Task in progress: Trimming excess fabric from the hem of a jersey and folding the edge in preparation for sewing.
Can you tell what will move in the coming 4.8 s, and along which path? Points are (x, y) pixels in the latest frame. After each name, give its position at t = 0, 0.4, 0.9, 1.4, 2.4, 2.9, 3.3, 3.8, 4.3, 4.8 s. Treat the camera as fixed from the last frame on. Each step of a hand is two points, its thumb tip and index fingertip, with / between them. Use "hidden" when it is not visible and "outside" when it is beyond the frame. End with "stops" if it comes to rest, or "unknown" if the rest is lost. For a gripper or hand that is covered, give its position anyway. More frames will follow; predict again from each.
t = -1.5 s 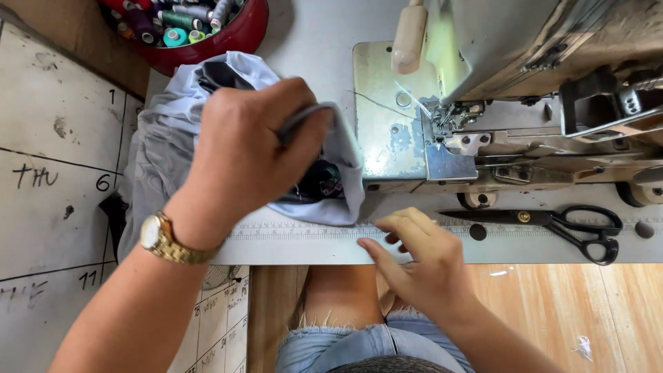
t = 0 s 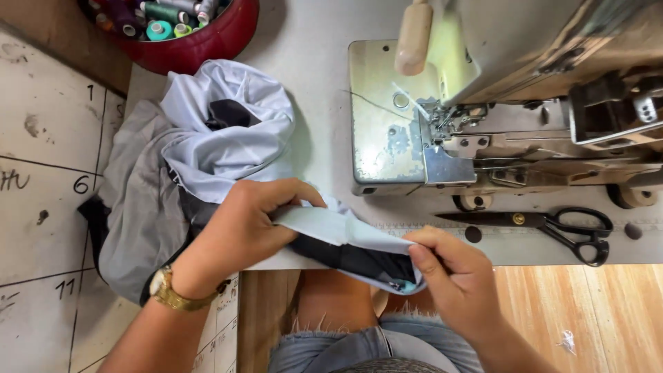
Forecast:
black, white and teal jersey: (212, 171) (217, 178) (228, 179) (231, 181) (220, 185) (221, 185) (227, 184) (234, 183) (237, 185) (220, 176)
black tailor's scissors: (537, 222) (537, 222) (533, 246) (503, 297) (457, 307) (456, 309) (461, 315) (459, 323) (533, 320) (559, 253)
left hand: (284, 228)/(321, 213) (316, 225)/(306, 211) (335, 236)/(336, 236) (349, 250)/(353, 247) (353, 270)/(378, 251) (356, 273)/(381, 250) (371, 275)/(396, 248) (382, 274)/(407, 246) (364, 246)/(397, 207) (298, 205)/(303, 196)
right hand: (415, 250)/(400, 247) (574, 237)/(571, 215) (581, 287)/(570, 253) (520, 358)/(531, 313) (497, 364)/(484, 338) (478, 369)/(476, 337) (481, 370)/(491, 358) outside/(477, 359) outside (577, 305)/(590, 271)

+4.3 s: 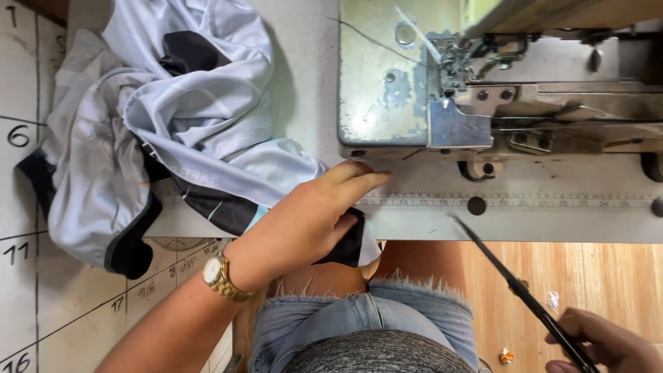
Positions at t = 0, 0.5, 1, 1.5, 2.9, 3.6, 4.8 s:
black, white and teal jersey: (192, 145) (174, 133) (161, 135) (182, 155) (220, 154) (227, 142) (214, 93)
black tailor's scissors: (525, 297) (566, 230) (577, 199) stops
left hand: (346, 219)/(386, 176) (274, 168)/(278, 158) (295, 193)/(305, 192) (333, 251)/(357, 210) (140, 119)/(157, 155) (221, 165)/(213, 188) unknown
right hand: (541, 366)/(549, 349) (575, 283)/(596, 249) (419, 279)/(427, 225) (379, 221)/(377, 212) (448, 229)/(444, 230) (470, 235)/(486, 228) (521, 277)/(559, 256)

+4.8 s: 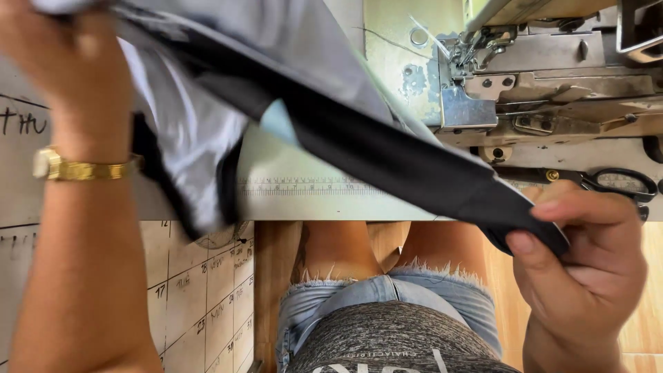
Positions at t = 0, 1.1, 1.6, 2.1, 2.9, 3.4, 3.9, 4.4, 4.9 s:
black, white and teal jersey: (259, 93) (234, 139) (212, 116) (235, 152) (242, 118) (249, 124) (247, 127) (246, 136) (250, 140)
right hand: (517, 237)/(548, 216) (477, 160)/(501, 177) (441, 248)/(434, 236) (481, 218)/(472, 221) (392, 199)/(400, 194) (405, 208)/(419, 205) (414, 206)/(426, 203) (416, 213)/(421, 202) (427, 198)/(393, 225)

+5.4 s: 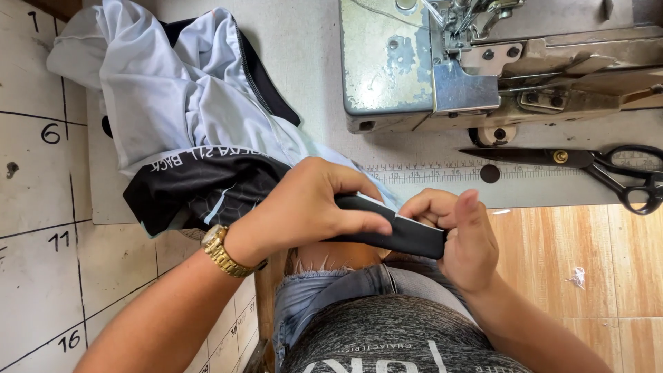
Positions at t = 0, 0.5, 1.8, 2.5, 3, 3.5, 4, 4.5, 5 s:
black, white and teal jersey: (223, 140) (224, 139) (223, 145) (218, 131) (246, 174) (239, 180) (241, 173) (253, 146) (217, 122)
left hand: (389, 220)/(379, 208) (355, 153)/(350, 164) (359, 179)/(356, 191) (341, 243)/(360, 209) (289, 304)/(329, 296) (323, 307)/(326, 313) (322, 281)/(324, 280) (365, 255)/(373, 259) (359, 95)/(372, 92)
right hand: (470, 193)/(396, 223) (396, 222)/(389, 214) (450, 209)/(420, 189) (414, 242)/(436, 205) (427, 270)/(432, 267) (414, 281)/(407, 272) (437, 258)/(448, 258) (477, 208)/(478, 207) (424, 216)/(442, 198)

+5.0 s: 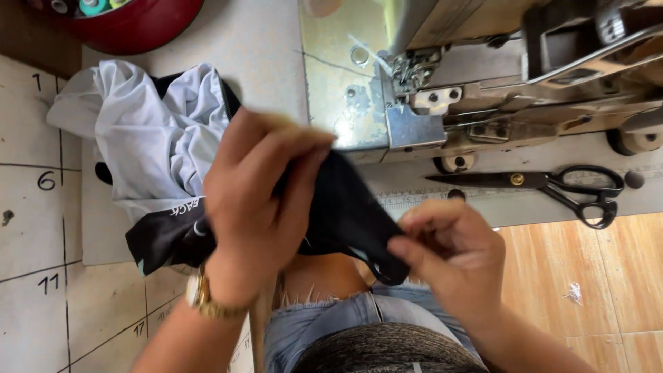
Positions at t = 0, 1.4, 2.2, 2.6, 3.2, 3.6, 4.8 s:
black, white and teal jersey: (197, 171) (305, 175) (235, 176) (232, 172) (229, 170) (210, 183) (295, 179)
left hand: (317, 143)/(327, 141) (375, 29)/(378, 25) (129, 208)/(119, 194) (127, 174)/(148, 180) (98, 164)/(112, 163) (65, 243)/(73, 226) (274, 207)/(290, 204)
right hand: (392, 242)/(407, 225) (429, 149)/(442, 146) (447, 208)/(452, 201) (361, 150)/(347, 109) (412, 148)/(402, 126) (391, 171)/(396, 151) (458, 346)/(434, 332)

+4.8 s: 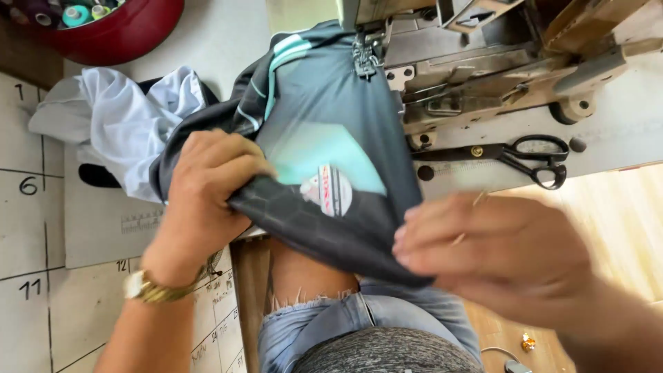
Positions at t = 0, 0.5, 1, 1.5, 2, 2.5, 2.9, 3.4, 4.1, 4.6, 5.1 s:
black, white and teal jersey: (275, 150) (285, 162) (287, 154) (286, 155) (280, 152) (278, 146) (278, 141) (274, 136) (249, 139) (233, 138) (212, 153)
left hand: (258, 187)/(272, 181) (344, 75)/(351, 49) (341, 73)/(359, 36) (340, 69)/(361, 27) (339, 64)/(358, 24) (338, 49)/(357, 11) (342, 43)/(342, 29) (318, 13)/(311, 6) (191, 156)/(196, 160) (217, 222)/(219, 203) (31, 225)/(70, 179)
right hand: (431, 280)/(410, 274) (405, 284)/(385, 278) (396, 267)/(381, 263) (392, 260)/(380, 256) (391, 258)/(379, 254) (389, 243)/(378, 239) (389, 231)/(377, 229) (397, 188)/(381, 188) (388, 151)/(377, 140) (391, 149)/(380, 139) (380, 153)/(377, 144)

